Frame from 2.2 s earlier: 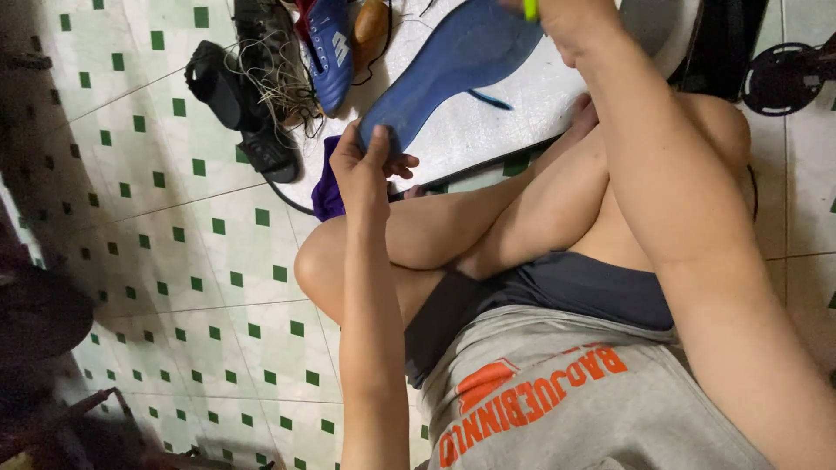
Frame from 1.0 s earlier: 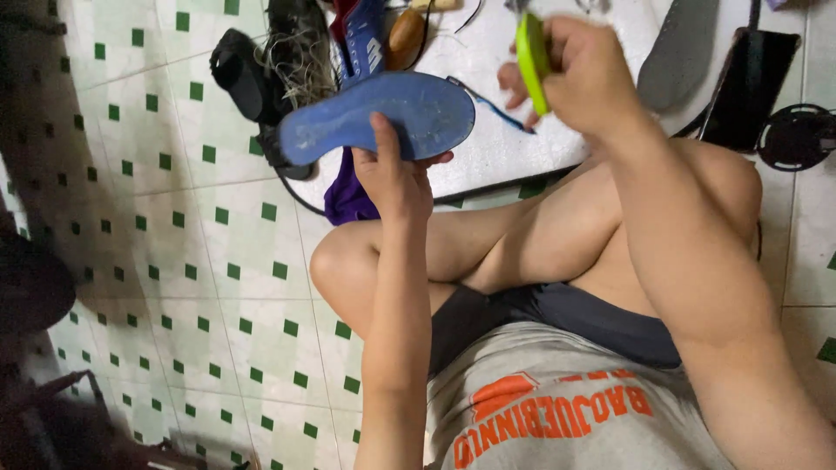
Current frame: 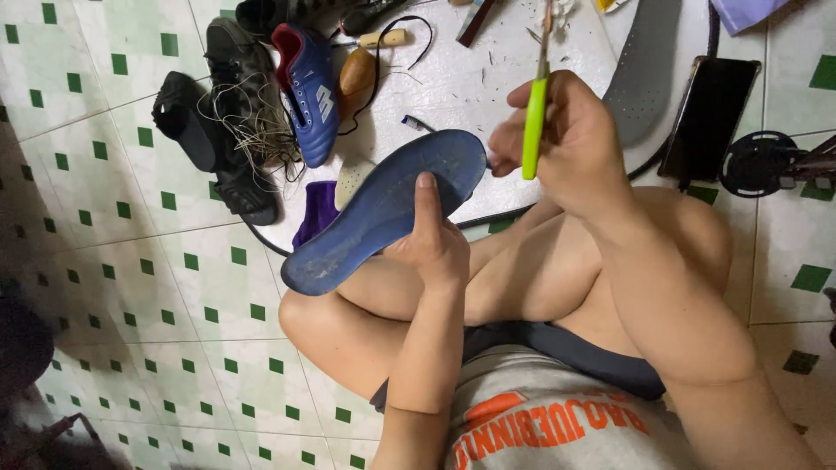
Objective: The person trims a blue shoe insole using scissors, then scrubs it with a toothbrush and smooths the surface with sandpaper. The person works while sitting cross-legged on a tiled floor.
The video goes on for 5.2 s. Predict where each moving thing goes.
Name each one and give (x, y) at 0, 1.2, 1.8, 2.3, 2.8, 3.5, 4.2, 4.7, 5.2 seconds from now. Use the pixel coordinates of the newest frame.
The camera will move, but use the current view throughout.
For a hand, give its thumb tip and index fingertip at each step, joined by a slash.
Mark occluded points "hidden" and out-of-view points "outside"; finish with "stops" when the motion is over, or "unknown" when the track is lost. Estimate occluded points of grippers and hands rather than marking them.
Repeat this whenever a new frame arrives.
blue shoe insole: (385, 206) (401, 193) (386, 201) (361, 228) (370, 225) (374, 230) (375, 234) (376, 200) (369, 205)
scissors with lime green handles: (539, 81) (518, 91) (528, 110) (497, 135) (482, 152) (473, 155) (467, 154) (514, 127) (512, 131)
left hand: (421, 184)/(405, 182) (437, 184)/(425, 182) (405, 207)/(359, 158) (393, 201)/(308, 204) (398, 207)/(393, 199) (405, 208)/(399, 197) (403, 206)/(398, 200) (407, 190)/(347, 168) (408, 187)/(347, 167)
right hand: (498, 136)/(519, 104) (493, 157)/(508, 116) (514, 178)/(509, 128) (519, 209)/(524, 143) (487, 213)/(518, 151) (488, 216)/(508, 155) (500, 200)/(504, 158) (533, 194)/(552, 157) (537, 166)/(530, 133)

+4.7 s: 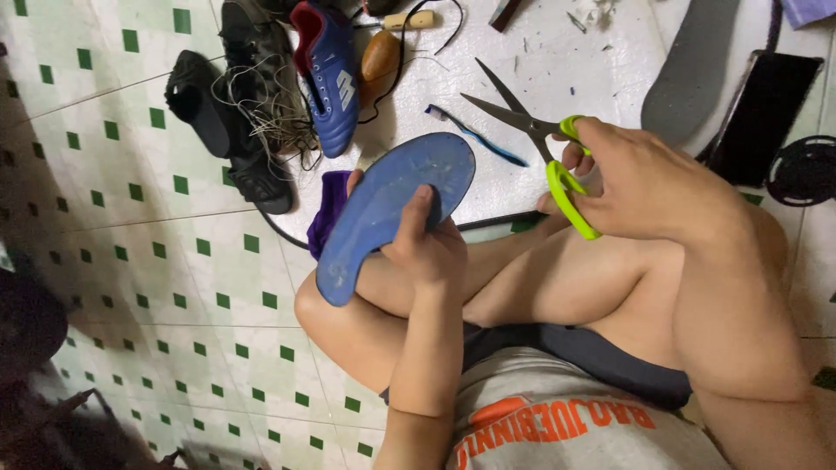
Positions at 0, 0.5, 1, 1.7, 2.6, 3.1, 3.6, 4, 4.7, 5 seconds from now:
blue shoe insole: (389, 206) (381, 214) (382, 220) (382, 230) (388, 234) (386, 233) (387, 226) (385, 218) (387, 206) (388, 204)
scissors with lime green handles: (538, 129) (537, 135) (510, 154) (500, 155) (504, 153) (525, 149) (511, 152) (513, 144) (522, 154) (524, 151)
left hand: (422, 198)/(359, 172) (423, 195)/(359, 172) (426, 197)/(359, 181) (423, 200)/(413, 191) (434, 205)/(421, 195) (431, 204)/(412, 193) (434, 201)/(418, 192) (432, 196)/(381, 179) (434, 196)/(369, 163) (440, 196)/(374, 161)
right hand: (556, 202)/(579, 162) (563, 174)/(557, 139) (526, 224)/(548, 157) (528, 208)/(533, 168) (530, 211)/(554, 174) (540, 221)/(561, 160) (537, 213)/(562, 171) (550, 191)/(567, 171) (556, 210)/(577, 172) (566, 191)/(571, 172)

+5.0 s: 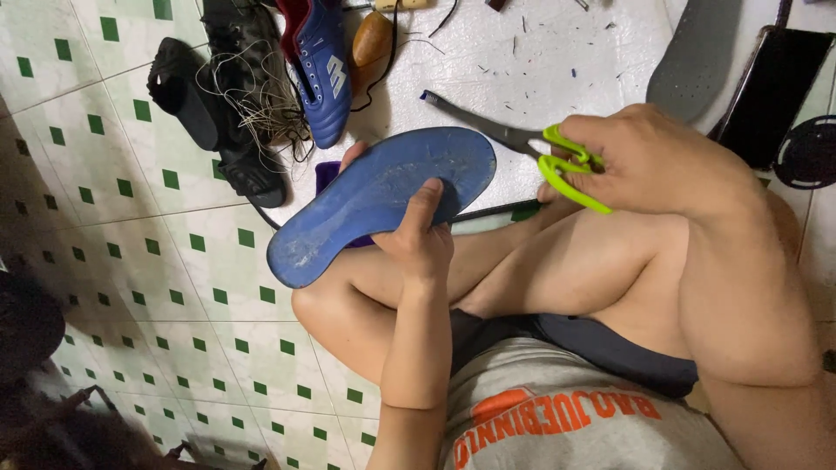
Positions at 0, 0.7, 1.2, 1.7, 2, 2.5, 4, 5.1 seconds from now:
blue shoe insole: (379, 198) (406, 144) (426, 138) (423, 135) (417, 143) (434, 191) (473, 221) (447, 174)
scissors with lime green handles: (519, 140) (584, 101) (553, 84) (535, 105) (530, 93) (551, 76) (580, 42) (488, 123)
left hand: (433, 189)/(362, 154) (455, 169)/(440, 116) (463, 143)/(452, 104) (390, 115)/(393, 101) (407, 126)/(400, 114) (425, 156)/(450, 135) (478, 192)/(510, 176) (451, 143)/(447, 156)
right hand: (562, 180)/(566, 161) (551, 163)/(565, 109) (521, 147)/(537, 117) (522, 170)/(523, 145) (526, 153)/(523, 120) (542, 136)/(543, 93) (538, 100)/(556, 81) (493, 189)/(520, 151)

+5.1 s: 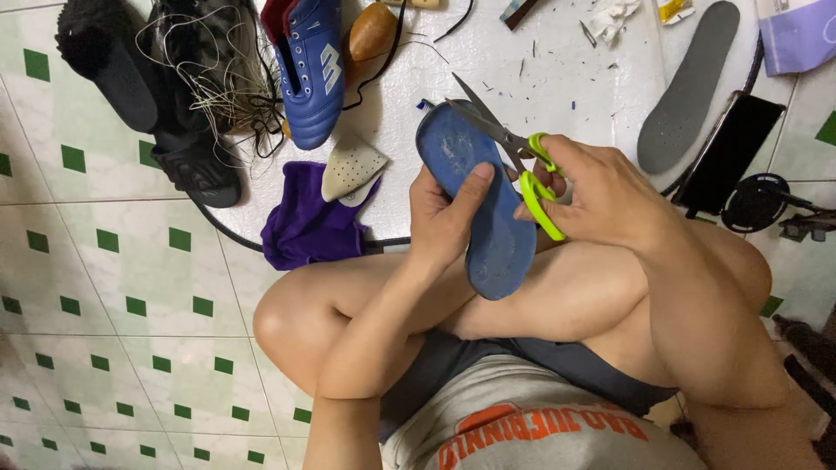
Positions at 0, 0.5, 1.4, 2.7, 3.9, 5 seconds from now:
blue shoe insole: (483, 198) (488, 201) (489, 201) (487, 222) (475, 236) (479, 230)
scissors with lime green handles: (512, 142) (510, 140) (512, 144) (515, 141) (543, 138) (557, 119)
left hand: (494, 165)/(484, 177) (499, 168)/(485, 181) (501, 170)/(489, 185) (501, 184)/(487, 184) (487, 196)/(491, 171) (492, 197)/(495, 173)
right hand: (514, 214)/(538, 176) (514, 206)/(547, 177) (525, 197)/(557, 183) (524, 200)/(557, 170) (558, 197)/(578, 148) (573, 168)/(579, 141)

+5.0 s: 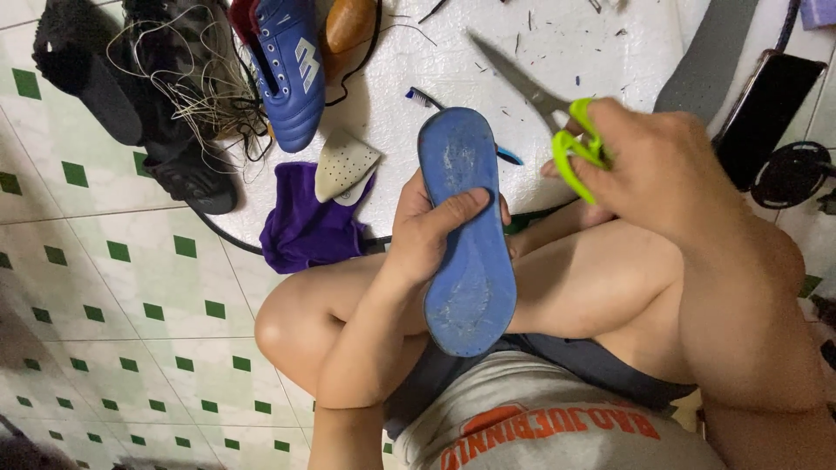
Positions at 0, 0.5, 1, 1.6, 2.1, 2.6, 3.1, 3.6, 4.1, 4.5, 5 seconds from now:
blue shoe insole: (466, 232) (446, 249) (447, 244) (446, 246) (459, 252) (440, 249) (427, 244) (426, 244) (427, 246) (425, 248) (424, 239)
scissors with lime green handles: (549, 107) (542, 134) (535, 139) (605, 73) (568, 66) (537, 92) (527, 135) (523, 136) (527, 137) (526, 143) (536, 139)
left hand: (478, 198)/(482, 171) (472, 206)/(497, 170) (473, 207)/(479, 180) (473, 208)/(486, 182) (494, 229)/(515, 203) (474, 222)/(497, 188) (458, 213)/(469, 178) stops
right hand: (569, 160)/(574, 130) (565, 207)/(582, 142) (572, 188)/(581, 149) (602, 131)/(608, 114) (525, 134)/(543, 105) (559, 168)/(552, 126) (562, 200)/(567, 135) (570, 189)/(572, 147) (559, 203)/(573, 143) (565, 199)/(567, 148) (575, 201)/(577, 151)

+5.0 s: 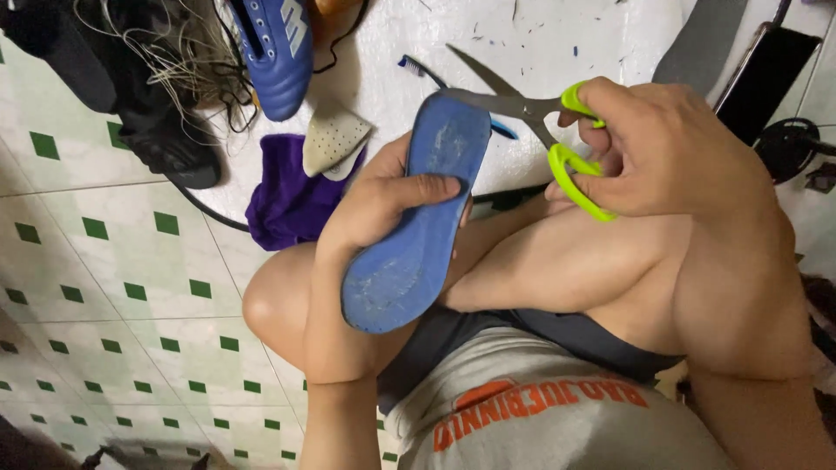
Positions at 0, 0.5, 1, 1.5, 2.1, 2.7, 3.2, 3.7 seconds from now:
blue shoe insole: (418, 215) (417, 217) (420, 216) (465, 195) (452, 129) (402, 168) (373, 205) (415, 121)
scissors with lime green handles: (533, 111) (520, 114) (520, 110) (569, 72) (652, 85) (619, 111) (497, 49) (529, 89)
left hand: (451, 191)/(462, 155) (450, 191)/(459, 161) (451, 190)/(460, 155) (488, 173)/(511, 158) (305, 162)/(333, 157) (362, 210)/(346, 187) (358, 218)/(390, 175) (392, 107)/(411, 78)
right hand: (573, 176)/(575, 123) (564, 169)/(569, 116) (564, 163)/(566, 120) (528, 105)/(547, 63) (588, 72)/(609, 45) (540, 93)/(551, 53) (505, 75)/(525, 29) (531, 112)/(546, 89)

